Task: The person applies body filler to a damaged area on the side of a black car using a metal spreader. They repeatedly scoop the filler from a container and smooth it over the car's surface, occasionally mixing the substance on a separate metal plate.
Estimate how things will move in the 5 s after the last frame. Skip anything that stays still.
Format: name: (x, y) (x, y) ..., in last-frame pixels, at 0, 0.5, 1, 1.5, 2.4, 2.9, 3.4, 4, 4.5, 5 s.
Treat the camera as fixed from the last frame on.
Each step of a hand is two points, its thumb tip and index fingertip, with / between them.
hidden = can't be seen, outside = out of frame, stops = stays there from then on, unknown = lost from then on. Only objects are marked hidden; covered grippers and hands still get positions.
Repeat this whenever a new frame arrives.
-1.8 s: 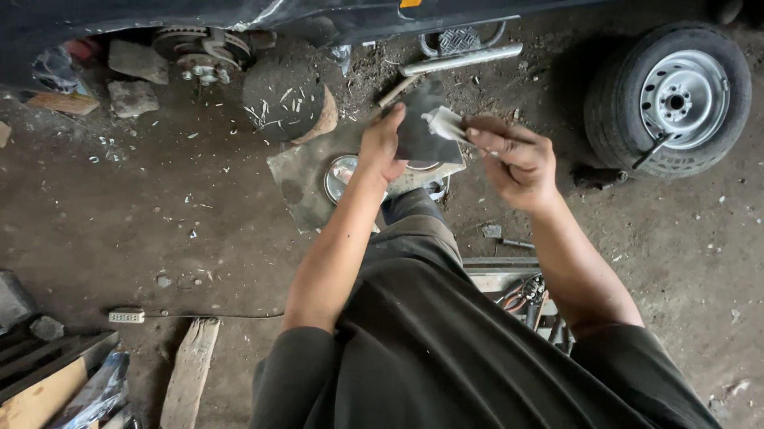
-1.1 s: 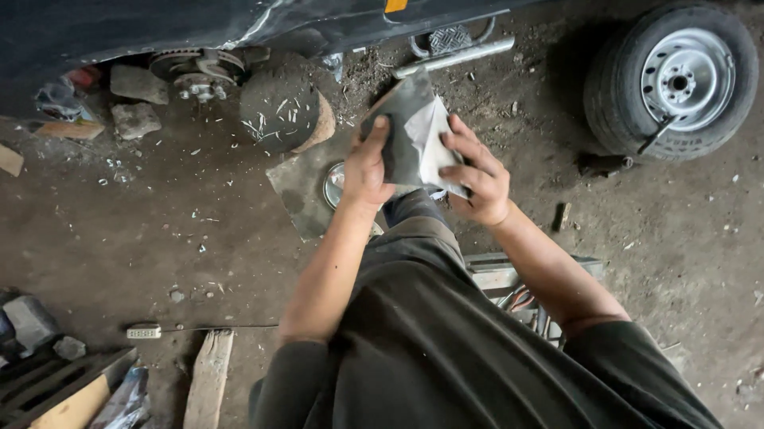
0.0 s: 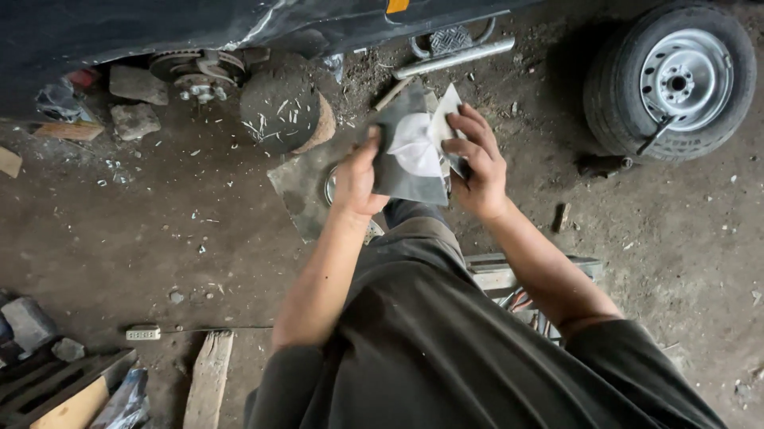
metal spreader plate loaded with filler: (408, 148) (413, 139) (403, 134) (400, 162) (327, 188) (290, 238) (283, 239) (306, 206) (347, 199) (366, 202)
metal spreader with dark grip: (449, 129) (465, 133) (444, 144) (470, 171) (288, 133) (252, 199) (250, 206) (279, 166) (327, 153) (348, 147)
round metal can lid: (335, 186) (335, 186) (335, 186) (335, 186) (335, 186) (335, 186) (333, 177) (365, 162) (418, 146) (431, 171)
white hardener tube with red tip: hidden hidden hidden hidden hidden (357, 169) (343, 153) (430, 158) (473, 164) (475, 268)
left hand: (373, 129)/(394, 123) (375, 127)/(388, 122) (365, 133)/(374, 115) (369, 128)/(390, 127) (294, 183)/(292, 175) (259, 239)/(265, 231) (256, 242)/(263, 234) (276, 205)/(287, 197) (315, 190)/(322, 182) (332, 188)/(339, 183)
right hand: (445, 157)/(448, 144) (501, 161)/(493, 140) (460, 177)/(454, 154) (495, 134)/(461, 149) (349, 132)/(347, 146) (337, 178)/(335, 159) (333, 154)/(334, 141) (418, 150)/(424, 134) (458, 156)/(471, 143) (447, 258)/(455, 254)

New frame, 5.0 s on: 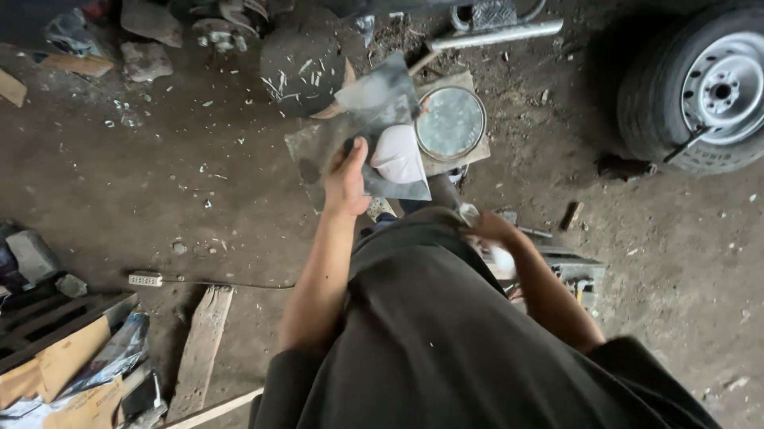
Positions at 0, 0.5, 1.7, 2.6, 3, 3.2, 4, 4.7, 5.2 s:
metal spreader plate loaded with filler: (392, 161) (427, 183) (439, 210) (449, 232) (446, 231) (439, 225) (448, 214) stops
metal spreader with dark grip: (380, 95) (421, 97) (438, 112) (449, 127) (446, 125) (437, 115) (446, 114) stops
white hardener tube with red tip: (487, 242) (523, 184) (520, 174) (527, 150) (535, 150) (522, 162) (529, 160) (526, 163) (534, 183)
left hand: (356, 141)/(363, 135) (392, 145)/(400, 138) (412, 162)/(419, 157) (426, 182)/(445, 157) (428, 184)/(443, 158) (418, 178)/(434, 149) (427, 169)/(440, 151) (439, 171)/(451, 148) (434, 170)/(446, 146)
right hand: (461, 228)/(468, 225) (537, 169)/(532, 133) (529, 149)/(515, 116) (492, 172)/(543, 97) (489, 177)/(544, 100) (513, 157)/(531, 106) (519, 157)/(515, 141) (525, 162)/(516, 145) (525, 161)/(519, 131)

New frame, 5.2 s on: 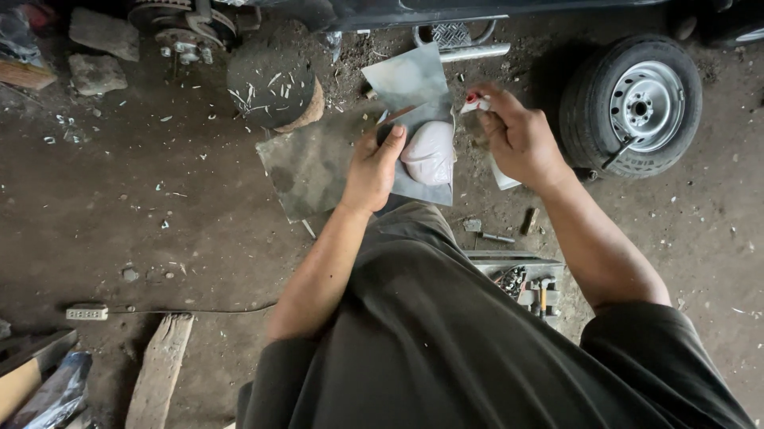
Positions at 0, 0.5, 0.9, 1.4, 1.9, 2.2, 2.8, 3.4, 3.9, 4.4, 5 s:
metal spreader plate loaded with filler: (423, 156) (425, 160) (430, 162) (396, 155) (397, 184) (370, 169) (383, 173) (390, 129) stops
metal spreader with dark grip: (408, 79) (414, 85) (421, 89) (387, 88) (408, 122) (430, 145) (417, 159) (423, 130) stops
white hardener tube with red tip: (493, 137) (494, 138) (490, 137) (480, 162) (459, 184) (478, 181) (450, 178) (423, 161) (407, 172) (414, 177) (416, 193)
left hand: (401, 127)/(412, 112) (407, 132)/(417, 116) (413, 134)/(423, 127) (369, 131)/(382, 119) (372, 162)/(381, 161) (340, 147)/(368, 154) (347, 161)/(348, 162) (418, 197)/(416, 190) (409, 208)/(403, 200) stops
right hand: (482, 114)/(474, 86) (488, 110)/(475, 103) (490, 111)/(480, 108) (481, 129)/(480, 95) (457, 157)/(444, 145) (468, 155)/(456, 142) (435, 164)/(426, 156) (436, 156)/(436, 127) (418, 210)/(414, 197) (416, 206)/(413, 197) (420, 211)/(418, 205)

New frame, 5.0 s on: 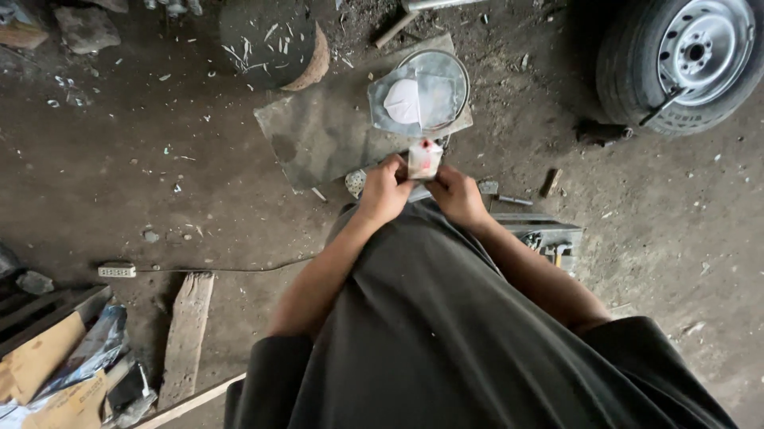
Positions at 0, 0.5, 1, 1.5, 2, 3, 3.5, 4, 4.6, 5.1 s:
white hardener tube with red tip: (424, 163) (444, 176) (430, 174) (424, 187) (426, 186) (430, 188) (433, 191) (432, 190) (435, 188) (449, 179)
left hand: (417, 179)/(407, 168) (425, 183)/(425, 164) (422, 178)/(417, 168) (420, 181)/(407, 174) (422, 174)/(414, 168) (423, 176)/(423, 159) (424, 179)/(423, 165) (425, 173)/(423, 169) (426, 176)/(423, 164) (412, 160)/(409, 161)
right hand: (427, 183)/(425, 176) (435, 180)/(436, 171) (431, 173)/(433, 162) (430, 180)/(424, 149) (430, 177)/(429, 162) (432, 178)/(435, 126) (429, 179)/(422, 158) (433, 173)/(430, 145) (431, 167)/(427, 152) (448, 154)/(437, 139)

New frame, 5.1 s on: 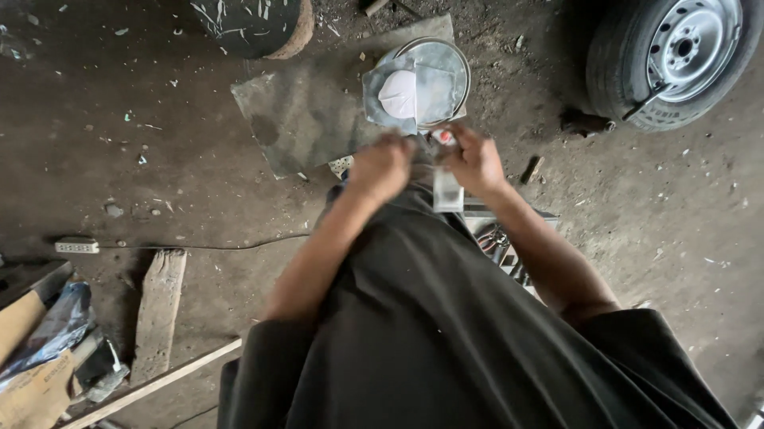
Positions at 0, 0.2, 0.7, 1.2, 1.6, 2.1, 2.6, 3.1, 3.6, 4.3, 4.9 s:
metal spreader plate loaded with filler: (393, 95) (393, 95) (383, 122) (392, 150) (392, 151) (393, 150) (390, 152) (381, 156) (376, 138) (342, 142) (372, 208)
white hardener tube with red tip: (446, 170) (453, 157) (439, 153) (431, 173) (424, 184) (428, 183) (431, 178) (432, 168) (450, 104) (440, 59) (463, 106)
left hand: (408, 149)/(404, 150) (369, 89)/(358, 86) (361, 96)/(366, 95) (374, 119)/(379, 112) (376, 115)/(382, 110) (379, 116)/(384, 109) (379, 114)/(388, 110) (384, 116)/(389, 109) (355, 111)/(361, 103) (316, 126)/(331, 115) (313, 137)/(339, 120)
right hand: (447, 144)/(436, 128) (455, 127)/(449, 115) (453, 121)/(446, 107) (444, 126)/(440, 111) (442, 127)/(437, 115) (447, 124)/(446, 117) (448, 122)/(450, 115) (447, 115)/(453, 111) (466, 70)/(456, 33) (473, 49)/(477, 39) (450, 105)/(470, 102)

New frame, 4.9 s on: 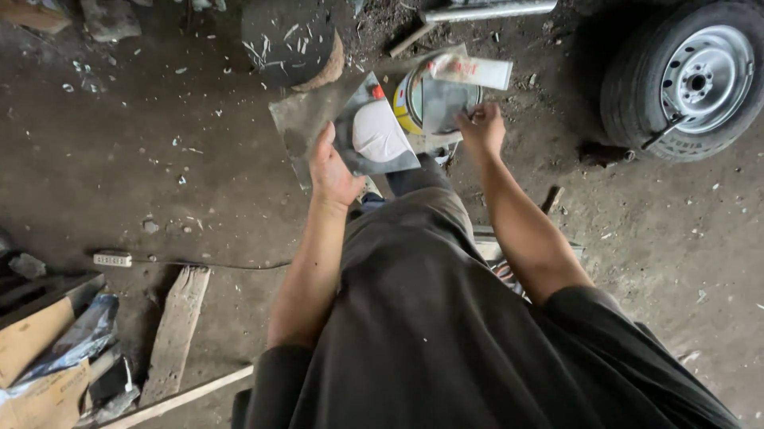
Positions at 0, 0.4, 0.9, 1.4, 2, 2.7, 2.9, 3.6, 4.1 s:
metal spreader plate loaded with filler: (374, 131) (375, 145) (379, 169) (396, 198) (392, 244) (384, 250) (371, 257) (387, 258) (390, 227)
metal spreader with dark grip: (445, 106) (450, 106) (498, 191) (544, 295) (428, 416) outside (398, 422) (402, 363) outside
left hand: (327, 123)/(351, 109) (328, 142)/(351, 128) (331, 177)/(355, 150) (347, 216)/(363, 187) (372, 258)/(379, 222) (327, 239)/(352, 223) (319, 251)/(345, 229) (365, 288)/(373, 252) (349, 219)/(358, 212)
right hand: (455, 116)/(474, 112) (454, 122)/(473, 101) (512, 194)/(496, 165) (556, 213)/(530, 177) (434, 317)/(423, 299) (432, 337)/(422, 305) (429, 316)/(422, 300) (402, 316)/(386, 303) (426, 342)/(414, 321)

